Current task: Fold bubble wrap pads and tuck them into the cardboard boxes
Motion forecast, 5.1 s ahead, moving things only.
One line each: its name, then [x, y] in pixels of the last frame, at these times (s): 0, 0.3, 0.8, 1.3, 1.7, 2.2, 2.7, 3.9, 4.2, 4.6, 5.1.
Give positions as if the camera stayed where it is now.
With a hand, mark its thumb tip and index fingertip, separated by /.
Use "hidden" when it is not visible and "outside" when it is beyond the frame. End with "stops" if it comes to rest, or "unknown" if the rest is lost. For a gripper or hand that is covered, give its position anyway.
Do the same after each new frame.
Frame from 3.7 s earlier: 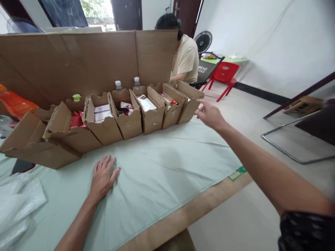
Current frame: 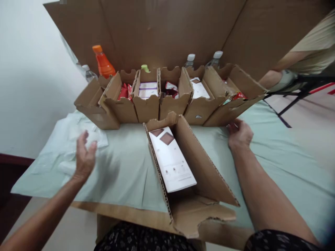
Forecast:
cardboard box with white carton: [183, 171] [183, 171] [172, 164] [172, 157] [169, 127] [178, 120] [172, 124] stops
long bubble wrap strip: [85, 141] [85, 141] [85, 141] [85, 141] [85, 141] [85, 141] [85, 141] [157, 163] [155, 163] [162, 171] [164, 170]
left hand: [95, 138]/[88, 129] [137, 163]/[138, 147] [143, 163]/[142, 146] [142, 168]/[140, 152] [140, 142]/[142, 131] [147, 138]/[148, 135] [102, 151]/[99, 141] [145, 157]/[151, 156] [147, 164]/[146, 153] [153, 175]/[155, 155] [144, 165]/[141, 152]

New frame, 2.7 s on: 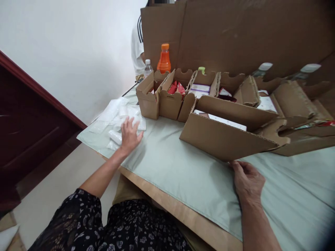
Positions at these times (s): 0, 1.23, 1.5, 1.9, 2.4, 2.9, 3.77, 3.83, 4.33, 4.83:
long bubble wrap strip: [128, 123] [187, 165] [184, 164] [190, 173] [192, 173] [188, 172] [235, 188] [234, 190] [174, 156] [199, 166]
left hand: [143, 134]/[144, 126] [184, 152]/[186, 155] [185, 159]/[181, 151] [186, 172]/[190, 156] [178, 160]/[175, 148] [178, 158]/[175, 147] [185, 160]/[184, 150] [192, 161]/[194, 152] [206, 163]/[204, 154] [165, 145]/[162, 136]
right hand: [233, 161]/[231, 163] [211, 169]/[207, 173] [197, 173]/[201, 159] [201, 174]/[202, 161] [219, 175]/[214, 172] [204, 177]/[205, 170] unknown

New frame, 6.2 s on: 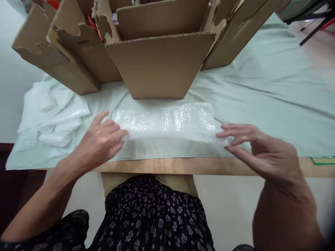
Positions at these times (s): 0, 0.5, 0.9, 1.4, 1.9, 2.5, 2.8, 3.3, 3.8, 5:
long bubble wrap strip: [167, 125] [159, 137] [160, 129] [160, 129] [160, 129] [165, 133] [167, 132] [163, 130] [159, 146] [141, 132]
left hand: [125, 139]/[130, 136] [110, 129]/[107, 118] [112, 119]/[115, 111] [155, 134]/[156, 117] [130, 144]/[129, 126] [131, 153]/[134, 137] [120, 133]/[119, 135] [122, 129]/[115, 128] [121, 109]/[123, 108] [140, 153]/[144, 155]
right hand: [223, 147]/[226, 146] [202, 120]/[204, 116] [206, 114]/[206, 111] [164, 130]/[163, 113] [219, 141]/[215, 124] [223, 149]/[214, 146] [226, 127]/[225, 133] [205, 125]/[210, 119] [194, 177]/[193, 149] [159, 145]/[154, 132]

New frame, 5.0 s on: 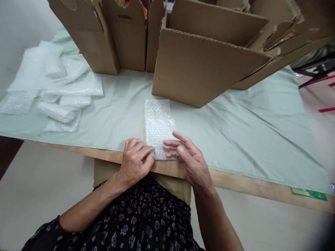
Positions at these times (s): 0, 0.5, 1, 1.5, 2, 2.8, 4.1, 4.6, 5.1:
long bubble wrap strip: [160, 129] [160, 129] [160, 128] [162, 136] [165, 137] [167, 144] hidden [240, 66] [240, 71]
left hand: [152, 150]/[155, 153] [152, 148]/[152, 154] [151, 148]/[152, 153] [150, 153]/[154, 147] [154, 154]/[157, 145] [168, 152]/[170, 141] [179, 59]/[197, 54] [178, 56]/[197, 51] [162, 75]/[151, 29]

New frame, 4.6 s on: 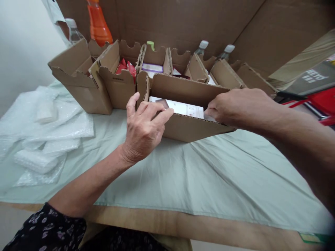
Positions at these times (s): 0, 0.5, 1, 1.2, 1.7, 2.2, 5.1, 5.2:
cardboard box with white carton: [183, 112] [183, 112] [180, 124] [163, 135] [191, 143] [231, 155] [334, 105] [334, 105]
long bubble wrap strip: [210, 116] [211, 122] [211, 130] [211, 130] [211, 130] [211, 130] hidden hidden
left hand: [159, 115]/[174, 112] [147, 126]/[135, 95] [151, 154]/[144, 128] [140, 164]/[131, 132] [152, 184]/[142, 143] [182, 147]/[180, 120] [183, 176]/[194, 172] [183, 176]/[194, 173]

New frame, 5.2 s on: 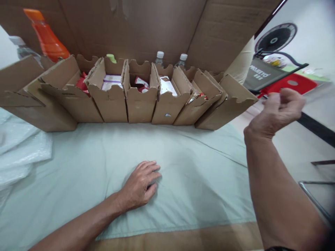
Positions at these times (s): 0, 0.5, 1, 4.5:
cardboard box with red snack packets: [198, 98] [197, 107] [270, 212] [128, 115]
wide bubble wrap sheet: [29, 146] [29, 146] [29, 146] [127, 150]
left hand: [152, 183]/[163, 177] [152, 182]/[162, 174] [159, 186]/[160, 155] [92, 152]/[110, 150]
right hand: [263, 93]/[263, 88] [207, 123]/[202, 121] outside/[292, 239] [145, 144]/[153, 142]

